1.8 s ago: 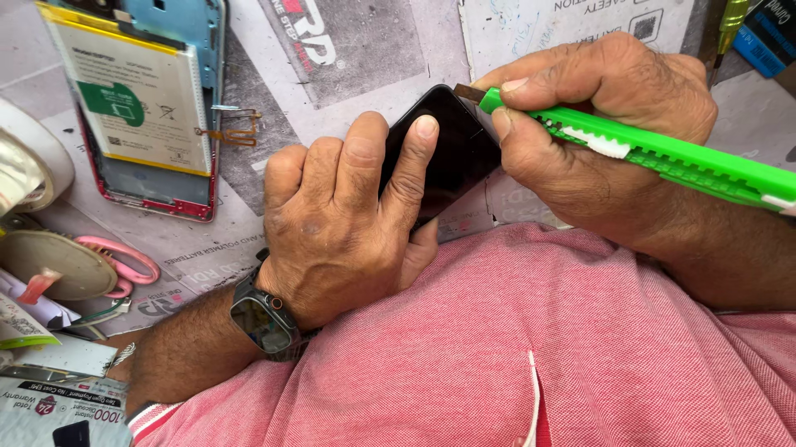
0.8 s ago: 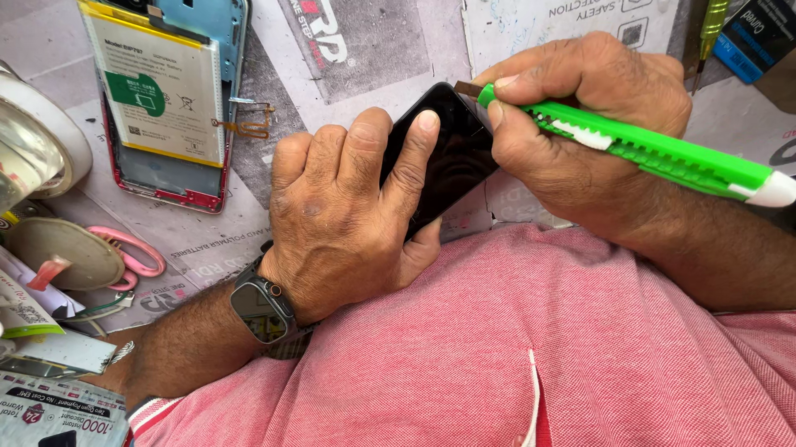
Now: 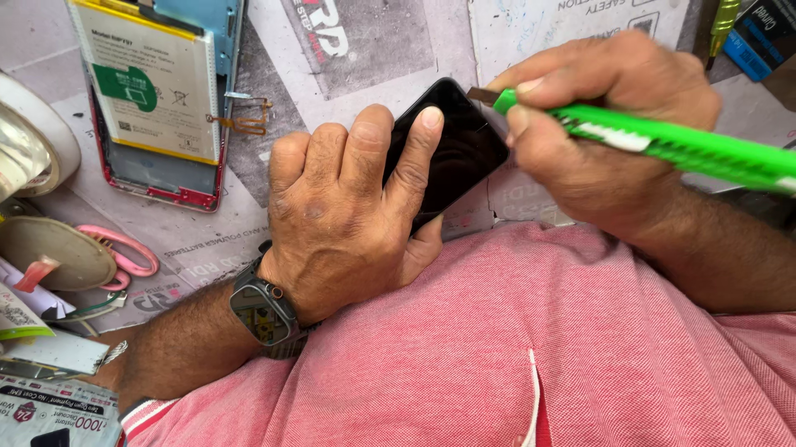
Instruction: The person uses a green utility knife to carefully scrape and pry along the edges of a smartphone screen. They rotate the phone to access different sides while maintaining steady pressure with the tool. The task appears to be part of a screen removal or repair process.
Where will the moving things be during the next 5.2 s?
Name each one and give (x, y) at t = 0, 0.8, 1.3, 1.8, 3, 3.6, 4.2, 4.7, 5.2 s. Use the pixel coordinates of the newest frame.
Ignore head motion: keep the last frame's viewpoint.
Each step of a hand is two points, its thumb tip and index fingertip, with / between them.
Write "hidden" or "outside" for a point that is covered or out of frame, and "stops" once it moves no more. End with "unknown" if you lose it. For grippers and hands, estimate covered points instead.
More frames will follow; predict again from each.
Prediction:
black smartphone screen: (440, 159) (450, 162) (461, 198) (446, 163) (446, 160) (440, 156) (441, 154) (444, 151) (442, 145)
green utility knife: (657, 139) (652, 131) (651, 175) (686, 152) (684, 164) (649, 198) (672, 159) (671, 175) (671, 183)
left hand: (430, 206)/(431, 103) (422, 192)/(439, 115) (418, 209)/(443, 158) (431, 201)/(441, 124) (436, 199)/(437, 122) (427, 193)/(434, 125) stops
right hand: (517, 96)/(546, 86) (515, 101)/(538, 94) (536, 153)/(550, 138) (556, 123)/(584, 111) (547, 120)/(580, 107) (524, 126)/(564, 119) (542, 117)/(571, 111) (557, 132)/(579, 126) (557, 139)/(582, 135)

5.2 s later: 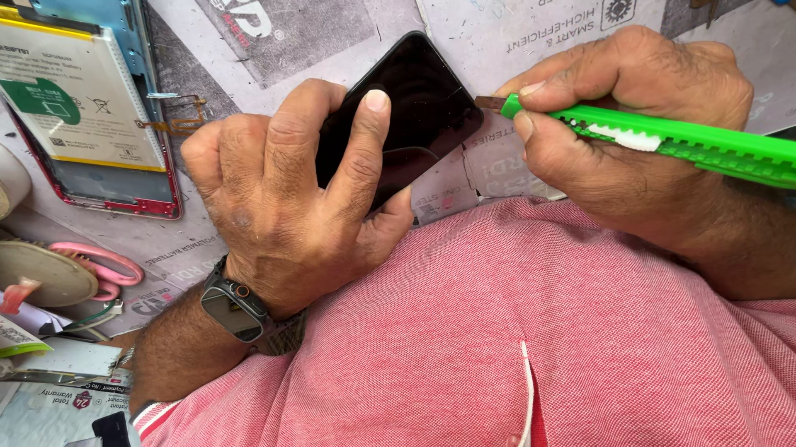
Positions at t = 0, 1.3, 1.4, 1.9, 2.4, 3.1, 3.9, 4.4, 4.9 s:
black smartphone screen: (396, 124) (401, 130) (405, 133) (396, 140) (394, 136) (394, 141) (409, 152) (401, 147) (391, 141)
green utility knife: (665, 139) (674, 72) (680, 77) (697, 71) (695, 67) (704, 84) (649, 33) (686, 53) (691, 96)
left hand: (388, 181)/(379, 98) (381, 182)/(388, 103) (382, 183)/(388, 105) (393, 186)/(378, 108) (393, 186)/(377, 105) (396, 184)/(377, 105) (412, 197)/(393, 117) (391, 189)/(384, 113) (388, 186)/(370, 108)
right hand: (526, 101)/(552, 93) (538, 105)/(538, 88) (538, 105)/(543, 87) (545, 101)/(555, 85) (542, 95)/(543, 81) (552, 103)/(563, 89) (535, 107)/(524, 91) (542, 105)/(538, 96) (538, 105)/(552, 92)

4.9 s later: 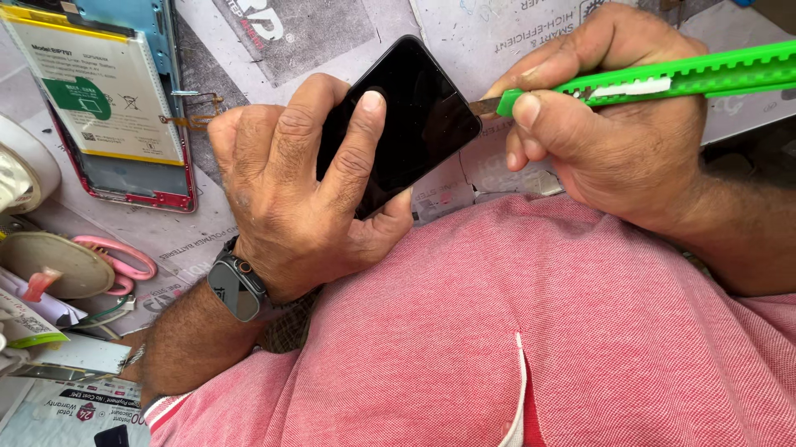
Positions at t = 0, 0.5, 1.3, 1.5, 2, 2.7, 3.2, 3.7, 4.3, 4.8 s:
black smartphone screen: (392, 129) (403, 140) (399, 141) (402, 140) (399, 130) (397, 131) (393, 127) (393, 128) (401, 133) (398, 126)
green utility knife: (659, 81) (629, 33) (601, 34) (571, 37) (626, 42) (653, 64) (654, 86) (650, 92) (638, 68) (635, 117)
left hand: (390, 174)/(372, 96) (402, 179)/(390, 104) (387, 181)/(388, 105) (388, 182)/(389, 106) (395, 176)/(386, 98) (401, 178)/(382, 93) (393, 172)/(377, 93) (394, 173)/(377, 93) (384, 174)/(388, 98) (397, 174)/(383, 91)
right hand: (524, 94)/(536, 82) (514, 99)/(511, 89) (551, 77)/(533, 55) (547, 64)/(527, 51) (556, 80)/(540, 69) (530, 94)/(532, 78) (524, 98)/(532, 86) (527, 99)/(533, 89) (530, 110)/(527, 94) (520, 112)/(524, 99)

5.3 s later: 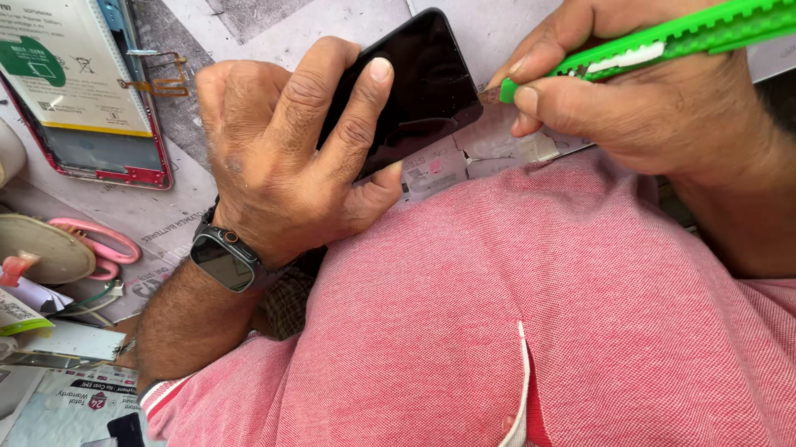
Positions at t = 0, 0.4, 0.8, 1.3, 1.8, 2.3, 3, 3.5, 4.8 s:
black smartphone screen: (394, 102) (386, 100) (393, 98) (388, 93) (391, 94) (329, 81) (381, 54) (392, 68) (352, 42)
green utility knife: (653, 46) (643, 95) (651, 62) (649, 89) (688, 80) outside outside outside outside
left hand: (379, 156)/(373, 68) (392, 150)/(369, 62) (388, 153)/(372, 64) (389, 149)/(363, 61) (400, 149)/(369, 55) (367, 142)/(283, 45) (406, 122)/outside (425, 148)/(350, 5) (389, 110)/outside
right hand: (533, 88)/(527, 69) (517, 87)/(524, 76) (531, 85)/(527, 71) (522, 92)/(533, 78) (536, 86)/(546, 74) (513, 115)/(523, 36) outside outside outside

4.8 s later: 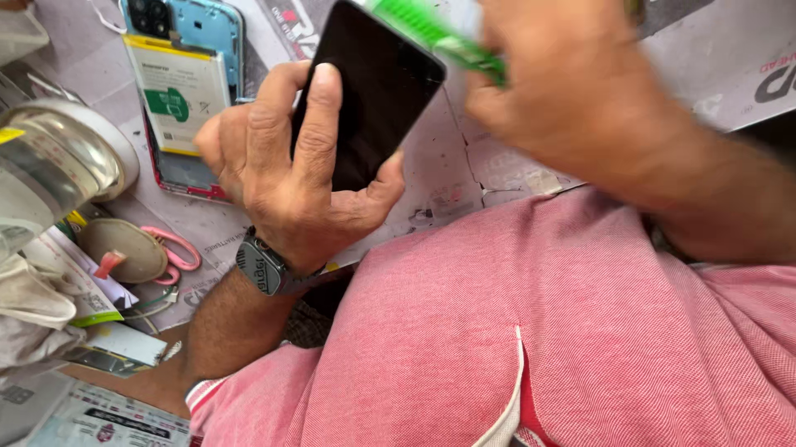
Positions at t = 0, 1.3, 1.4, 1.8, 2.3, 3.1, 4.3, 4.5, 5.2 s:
black smartphone screen: (361, 104) (368, 109) (369, 107) (368, 106) (371, 104) (366, 104) (372, 112) (377, 113) (389, 122)
green utility knife: (442, 40) (624, 34) (625, 47) (632, 87) (632, 88) (592, 137) (623, 37) (585, 27) (493, 64)
left hand: (388, 150)/(330, 71) (402, 153)/(337, 76) (400, 152)/(340, 76) (406, 162)/(339, 74) (410, 158)/(342, 73) (394, 144)/(335, 70) (404, 153)/(345, 79) (401, 155)/(350, 81) (397, 161)/(371, 90)
right hand: (480, 71)/(500, 41) (553, 55)/(569, 19) (536, 68)/(570, 29) (511, 74)/(539, 41) (510, 76)/(539, 59) (483, 86)/(515, 73) (506, 67)/(514, 58) (506, 63)/(507, 51) (491, 62)/(477, 66)

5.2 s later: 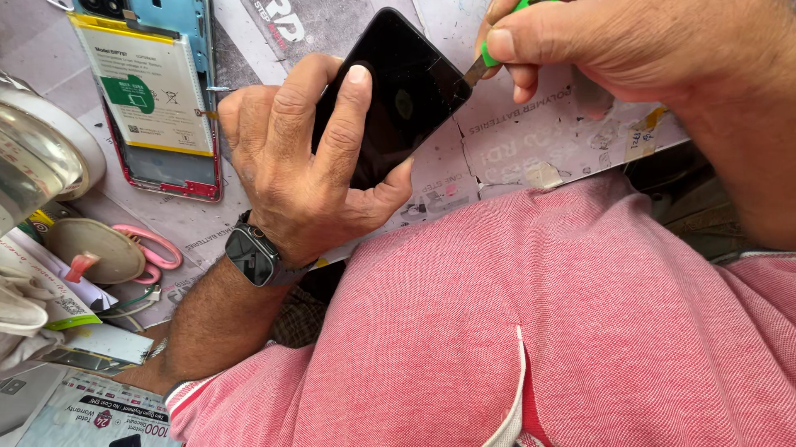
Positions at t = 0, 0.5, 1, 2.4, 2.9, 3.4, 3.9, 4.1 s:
black smartphone screen: (383, 107) (366, 97) (364, 98) (383, 131) (388, 130) (390, 133) (405, 149) (406, 151)
green utility knife: (500, 40) (660, 6) (653, 30) (634, 51) (638, 60) (641, 45) (641, 55) (637, 56)
left hand: (393, 150)/(363, 71) (397, 147)/(334, 63) (399, 144)/(325, 61) (418, 132)/(362, 26) (422, 129)/(367, 22) (422, 135)/(375, 28) (437, 149)/(414, 62) (440, 150)/(415, 74)
right hand: (497, 37)/(481, 41) (514, 43)/(512, 33) (502, 38)/(514, 34) (497, 55)/(496, 51) (498, 55)/(497, 53) (495, 56)/(495, 43) (498, 72)/(505, 57) (495, 77)/(501, 63)

